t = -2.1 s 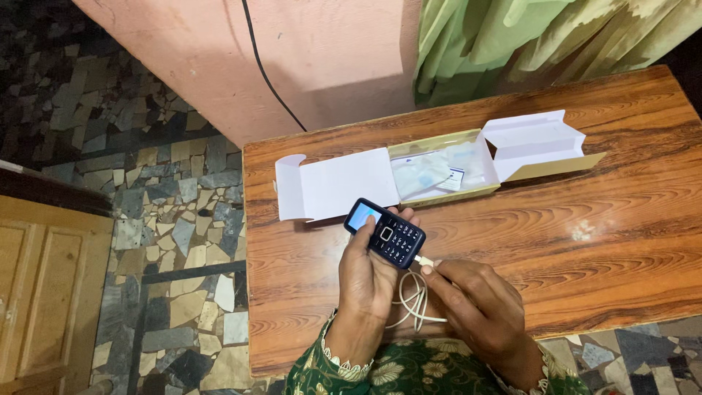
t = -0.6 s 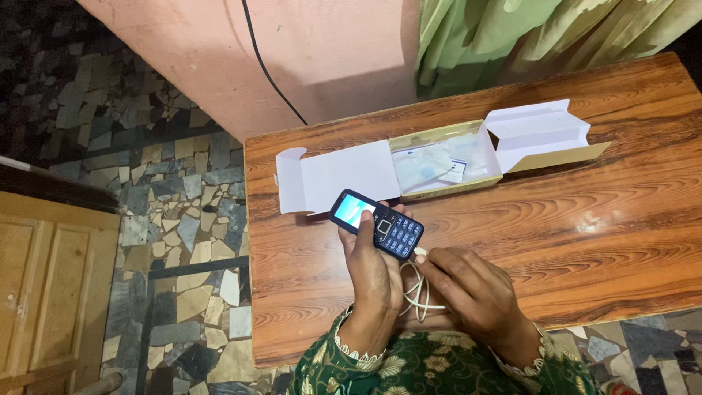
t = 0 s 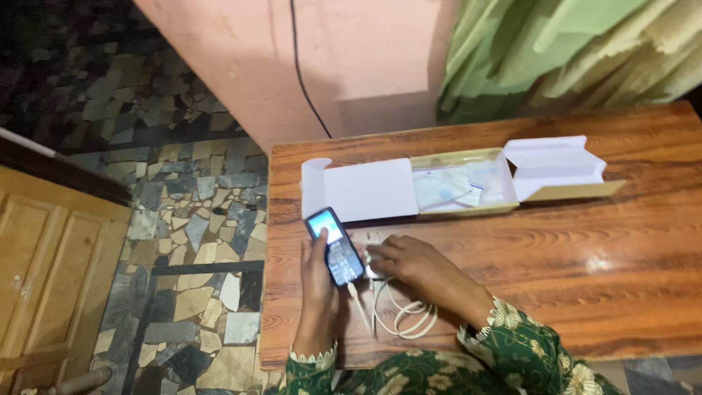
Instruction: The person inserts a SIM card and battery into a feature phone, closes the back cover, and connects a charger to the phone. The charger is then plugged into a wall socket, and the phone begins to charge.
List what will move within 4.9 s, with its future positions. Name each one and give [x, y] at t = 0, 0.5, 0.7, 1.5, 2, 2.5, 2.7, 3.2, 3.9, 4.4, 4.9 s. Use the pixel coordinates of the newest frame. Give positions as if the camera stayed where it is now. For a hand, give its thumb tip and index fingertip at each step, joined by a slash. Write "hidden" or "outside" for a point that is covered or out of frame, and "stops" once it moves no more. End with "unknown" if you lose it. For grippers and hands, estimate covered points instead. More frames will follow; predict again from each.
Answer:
dark blue keypad phone: [335, 247] [349, 250] [355, 233] [353, 189] [379, 201] [384, 200] [381, 203] [383, 267] [376, 258] [365, 258] [378, 256]
white charger adapter: [374, 255] [410, 238] [434, 197] [438, 131] [450, 137] [449, 154] [441, 161] [437, 171] [483, 171] [589, 161] [499, 214]
white charging cable: [404, 315] [393, 309] [396, 263] [421, 228] [436, 224] [438, 235] [435, 236] [434, 257] [440, 269] [498, 282] [478, 310]
left hand: [321, 231]/[330, 229] [342, 233]/[350, 223] [353, 221]/[355, 205] [352, 175]/[351, 167] [375, 185]/[376, 186] [389, 200]/[363, 181] [393, 209]/[364, 186] [388, 266]/[379, 243] [376, 254]/[359, 235] [413, 312]/[421, 287] [405, 313]/[414, 311]
right hand: [392, 279]/[374, 264] [410, 276]/[401, 246] [432, 229]/[430, 196] [434, 164]/[469, 131] [444, 163]/[465, 124] [443, 181]/[466, 142] [438, 188]/[458, 148] [433, 198]/[453, 157] [478, 199]/[517, 167] [570, 195]/[624, 155] [497, 237]/[523, 195]

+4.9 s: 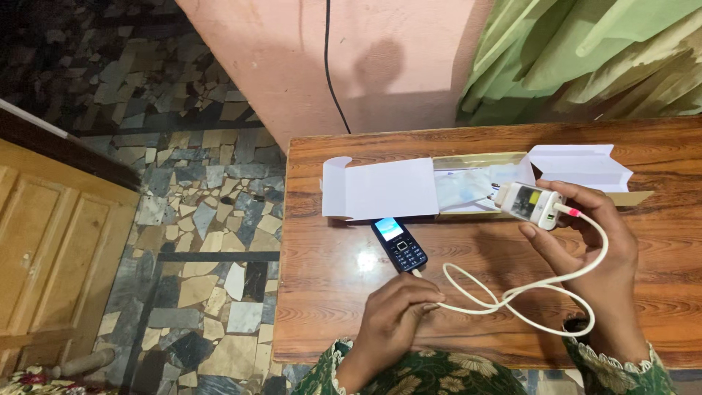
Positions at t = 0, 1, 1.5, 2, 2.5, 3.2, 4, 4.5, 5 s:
dark blue keypad phone: [399, 245] [365, 258] [352, 262] [366, 248] [391, 258] [389, 258] [372, 245] stops
white charger adapter: [529, 204] [500, 133] [400, 63] outside outside outside outside outside outside
white charging cable: [505, 301] [471, 259] [418, 222] [380, 113] [369, 112] [361, 117] [356, 118] [357, 120] [362, 122]
left hand: [426, 303]/[436, 301] [411, 275]/[420, 251] [364, 117]/[368, 103] [346, 245]/[348, 238] [385, 272]/[382, 262] [385, 272]/[384, 263] outside outside outside
right hand: [526, 227]/[555, 186] [497, 165]/[535, 132] [405, 90]/[423, 43] outside outside outside outside outside outside

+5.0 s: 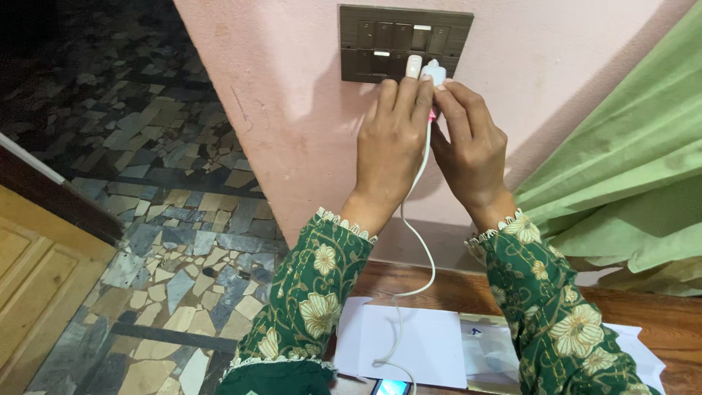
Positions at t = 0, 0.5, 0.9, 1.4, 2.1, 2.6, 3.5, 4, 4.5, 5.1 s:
white charger adapter: [433, 77] [431, 79] [438, 85] [434, 87] [448, 113] [433, 124] [441, 92] [437, 86] stops
white charging cable: [432, 274] [435, 272] [427, 270] [420, 266] [411, 258] [386, 259] [407, 257] [400, 261] [390, 249] [390, 244]
left hand: [424, 112]/[425, 74] [423, 120]/[425, 78] [407, 127]/[428, 88] [378, 126]/[388, 99] [405, 145]/[406, 127] [425, 131]/[414, 124] [410, 123]/[422, 97] [402, 124]/[415, 97] [364, 141]/[374, 122] [358, 150]/[363, 135]
right hand: [431, 113]/[437, 87] [429, 117]/[440, 94] [441, 118]/[448, 88] [439, 114]/[446, 88] [426, 135]/[468, 113] [437, 155]/[439, 134] [424, 118]/[449, 97] [427, 109]/[438, 80] [430, 110]/[439, 86] [423, 111]/[440, 84]

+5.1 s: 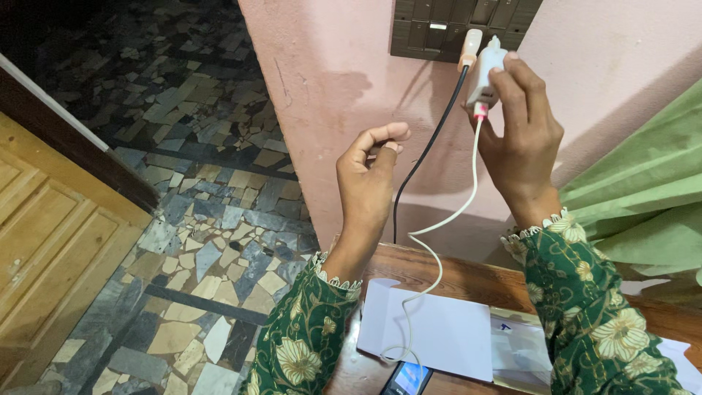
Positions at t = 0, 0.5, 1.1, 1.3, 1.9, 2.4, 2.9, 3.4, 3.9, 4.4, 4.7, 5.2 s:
dark blue keypad phone: [406, 381] [406, 381] [406, 381] [406, 381] [406, 381] [406, 381] [406, 381] [402, 393] outside outside stops
white charging cable: [422, 244] [422, 250] [429, 243] [430, 243] [425, 269] stops
left hand: [396, 144]/[403, 128] [402, 154]/[411, 138] [389, 165]/[397, 150] [392, 151]/[398, 136] [417, 92]/[446, 44] [424, 84]/[449, 45] [369, 219]/[356, 229] [372, 372]/[377, 361] [402, 393]/[411, 388] outside [384, 356]/[378, 355] [427, 34]/[411, 50]
right hand: [472, 103]/[496, 74] [471, 99]/[493, 64] [472, 95]/[499, 54] [473, 96]/[501, 55] [524, 149]/[546, 120] [568, 209]/[584, 189] [537, 376]/[539, 360] outside outside outside outside outside

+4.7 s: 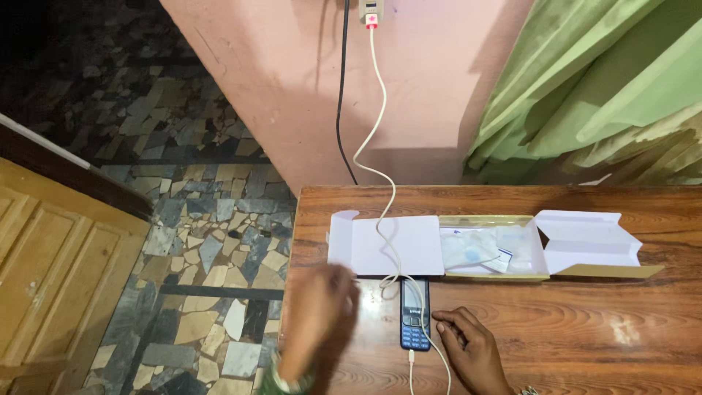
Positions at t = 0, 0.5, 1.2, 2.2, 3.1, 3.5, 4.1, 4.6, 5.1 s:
dark blue keypad phone: [415, 315] [415, 315] [415, 315] [413, 311] [404, 325] [374, 312] [350, 299] [399, 310] [409, 315]
white charging cable: [386, 208] [386, 208] [386, 208] [386, 208] [393, 219] [425, 221] [443, 222] [438, 227] [438, 227]
left hand: [347, 273]/[345, 276] outside/[298, 3] [324, 70]/[312, 81] [395, 318]/[393, 302] [391, 317]/[396, 315] [359, 312]/[367, 305] [337, 300]/[347, 288] [379, 311]/[393, 296] [389, 313]/[402, 295]
right hand: [442, 325]/[438, 314] [449, 323]/[446, 312] [463, 290]/[458, 277] [435, 322]/[433, 313] [429, 324]/[424, 306] [451, 299]/[448, 287] [463, 303]/[467, 296] [421, 339]/[418, 315] [424, 337]/[419, 329]

